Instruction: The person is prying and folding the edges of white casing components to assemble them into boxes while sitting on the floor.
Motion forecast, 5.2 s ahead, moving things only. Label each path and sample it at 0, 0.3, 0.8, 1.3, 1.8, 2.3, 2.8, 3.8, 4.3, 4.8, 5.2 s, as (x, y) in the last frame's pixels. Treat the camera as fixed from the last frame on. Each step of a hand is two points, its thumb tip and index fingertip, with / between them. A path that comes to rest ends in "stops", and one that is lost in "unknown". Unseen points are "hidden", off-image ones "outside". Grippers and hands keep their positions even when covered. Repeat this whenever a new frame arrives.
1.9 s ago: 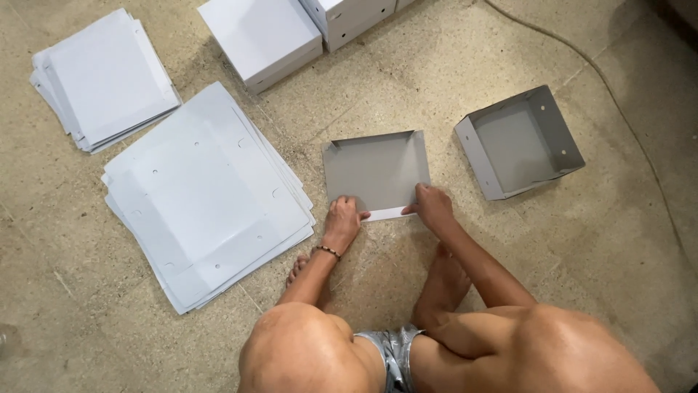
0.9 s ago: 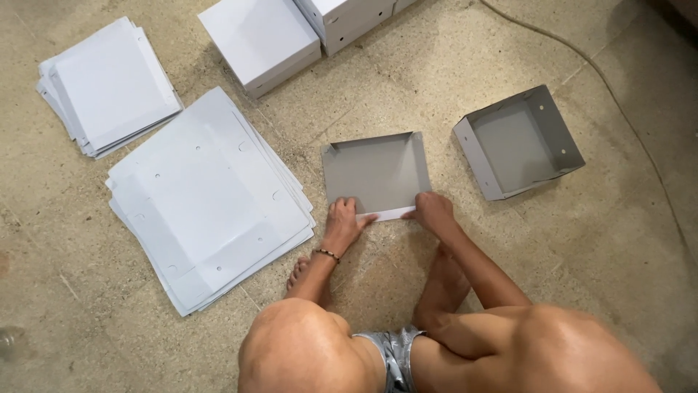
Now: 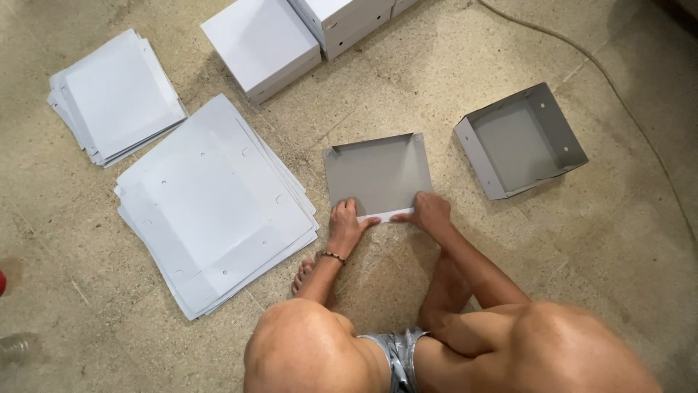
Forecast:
shallow white cardboard box lid with gray interior: (378, 178) (378, 178) (381, 180) (380, 185) (379, 176) (381, 183) (384, 194) (383, 180) (389, 161) (383, 160) (373, 159)
left hand: (382, 221)/(356, 212) (368, 215)/(356, 214) (357, 210)/(349, 211) (351, 227)/(349, 225) (343, 217)/(335, 212) (339, 207)/(329, 197) (363, 231)/(358, 232) (351, 224)/(345, 213) (421, 215)/(422, 193) (421, 211)/(419, 205) (411, 210)/(403, 204)
right hand: (392, 219)/(419, 209) (407, 214)/(424, 209) (416, 204)/(429, 204) (425, 215)/(433, 218) (437, 201)/(444, 206) (418, 237)/(417, 238) (432, 206)/(455, 186) (429, 209)/(435, 199) (442, 179)/(441, 178) (432, 197)/(431, 197) (415, 198)/(414, 198)

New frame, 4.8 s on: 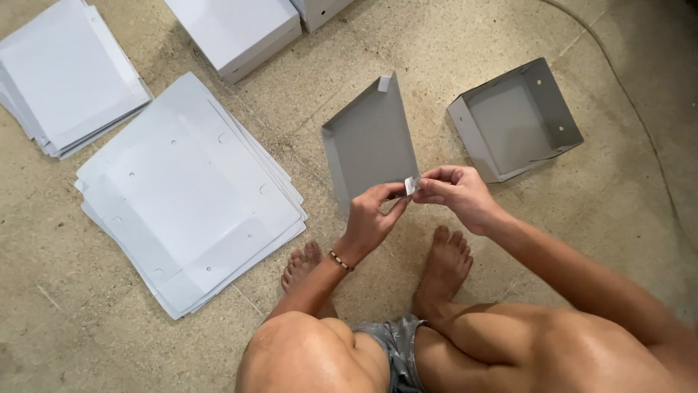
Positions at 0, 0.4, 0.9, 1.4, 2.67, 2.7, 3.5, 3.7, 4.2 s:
shallow white cardboard box lid with gray interior: (370, 141) (358, 141) (350, 142) (350, 144) (394, 162) (392, 162) (398, 147) (402, 153) (384, 161)
left hand: (411, 198)/(408, 191) (400, 199)/(392, 191) (399, 201)/(385, 184) (399, 203)/(388, 187) (400, 231)/(401, 223) (398, 232)/(399, 224) (399, 217)/(399, 210) (390, 224)/(396, 188) (385, 209)/(372, 198)
right hand: (423, 182)/(421, 181) (404, 184)/(404, 184) (397, 187)/(398, 185) (396, 189)/(399, 187) (423, 195)/(446, 175) (423, 195)/(446, 176) (415, 194)/(440, 173) (454, 169)/(458, 154) (427, 174)/(432, 126)

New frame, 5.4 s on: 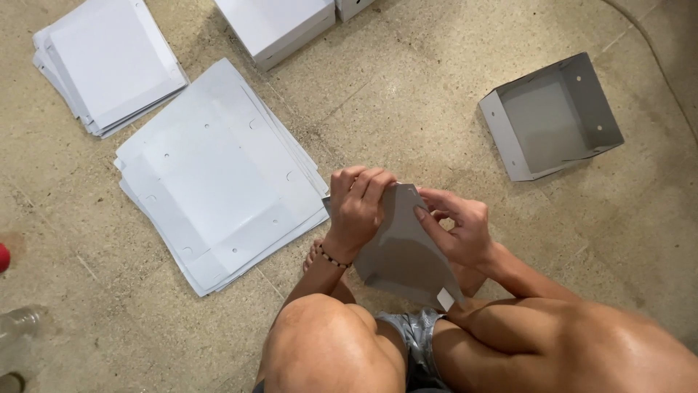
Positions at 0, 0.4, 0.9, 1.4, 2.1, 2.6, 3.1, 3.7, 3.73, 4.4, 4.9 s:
shallow white cardboard box lid with gray interior: (400, 242) (400, 203) (391, 187) (379, 187) (379, 185) (378, 183) (368, 170) (366, 183) (366, 184) (363, 177) (367, 126)
left hand: (398, 180)/(397, 174) (413, 192)/(405, 187) (416, 195)/(410, 185) (420, 198)/(414, 189) (420, 198)/(415, 189) (424, 200)/(417, 189) (416, 197)/(412, 176) (419, 192)/(420, 176) (419, 193)/(420, 176) (424, 198)/(426, 176) (425, 184)/(427, 178)
right hand: (419, 208)/(418, 190) (438, 192)/(436, 179) (432, 193)/(432, 186) (428, 191)/(428, 184) (428, 190)/(428, 185) (426, 189)/(428, 185) (430, 195)/(422, 177) (427, 189)/(430, 181) (427, 189)/(430, 181) (429, 185)/(432, 176) (430, 203)/(420, 185)

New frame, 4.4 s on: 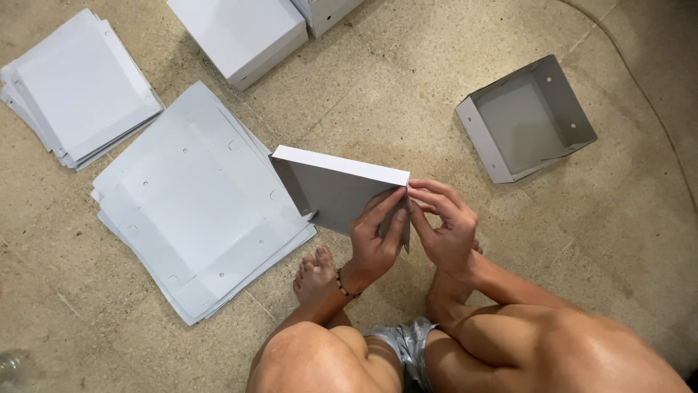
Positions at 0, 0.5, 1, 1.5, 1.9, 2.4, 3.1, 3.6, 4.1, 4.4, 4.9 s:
shallow white cardboard box lid with gray interior: (342, 195) (347, 140) (377, 158) (380, 158) (379, 156) (392, 188) (399, 212) (397, 216) (385, 206) (380, 208) (377, 213)
left hand: (404, 211)/(403, 189) (409, 193)/(411, 187) (398, 219)/(394, 219) (400, 218)/(396, 219) (398, 216)/(395, 218) (385, 245)/(383, 246) (335, 203)/(335, 182) (334, 198)/(337, 198) (338, 178)/(342, 177) (346, 190)/(353, 172) (359, 192)/(358, 172)
right hand: (408, 198)/(409, 189) (415, 213)/(404, 195) (422, 230)/(412, 230) (432, 145)/(435, 135) (440, 144)/(438, 147) (435, 174)/(453, 177) (424, 166)/(431, 170) (411, 154)/(414, 156) (405, 156)/(409, 159) (389, 176)/(389, 159) (392, 179)/(378, 161)

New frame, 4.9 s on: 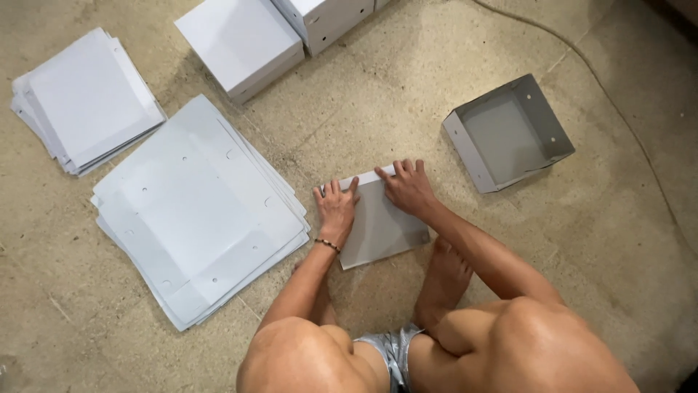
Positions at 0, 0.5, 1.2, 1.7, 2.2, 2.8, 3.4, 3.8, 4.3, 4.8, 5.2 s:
shallow white cardboard box lid with gray interior: (375, 216) (371, 216) (382, 216) (380, 215) (370, 213) (370, 210) (363, 186) (358, 187) (355, 187) (349, 181) (343, 189)
left hand: (358, 196)/(357, 177) (362, 200)/(355, 175) (345, 192)/(338, 181) (328, 196)/(333, 179) (378, 193)/(374, 177) (393, 174)/(388, 165) (385, 182)/(379, 172) (387, 186)/(383, 180) (388, 188)/(384, 182) (387, 191)/(385, 184) (384, 194)/(386, 186)
right hand: (389, 183)/(376, 166) (378, 194)/(362, 173) (399, 173)/(407, 163) (411, 171)/(410, 159) (405, 171)/(405, 166) (402, 170)/(399, 160) (398, 175)/(398, 168) (396, 176)/(397, 172) (397, 181)/(399, 175) (396, 183)/(398, 177) (392, 183)/(394, 177)

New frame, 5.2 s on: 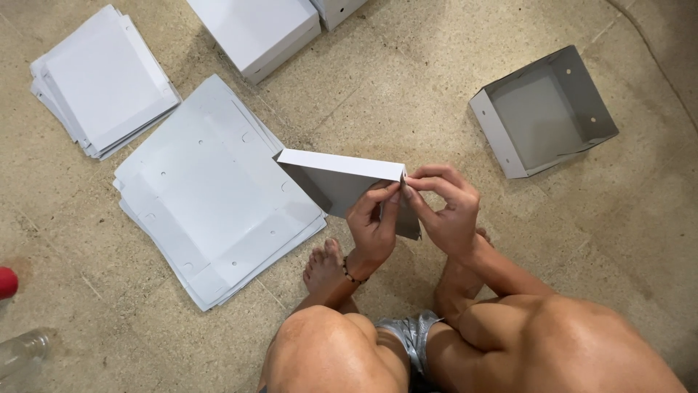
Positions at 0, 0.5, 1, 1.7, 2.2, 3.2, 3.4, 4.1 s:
shallow white cardboard box lid with gray interior: (351, 191) (348, 168) (383, 140) (398, 187) (407, 219) (389, 128) (385, 125) (368, 132)
left hand: (396, 196)/(398, 187) (391, 197)/(381, 184) (390, 196)/(382, 197) (431, 227)/(428, 217) (417, 162)/(433, 149) (407, 165)/(407, 144) (398, 187)/(397, 172) (398, 185)/(395, 173)
right hand: (405, 187)/(407, 181) (390, 215)/(386, 188) (425, 202)/(435, 156) (448, 179)/(464, 130) (442, 186)/(443, 170) (422, 174)/(422, 175) (418, 179)/(420, 177) (405, 178)/(415, 162)

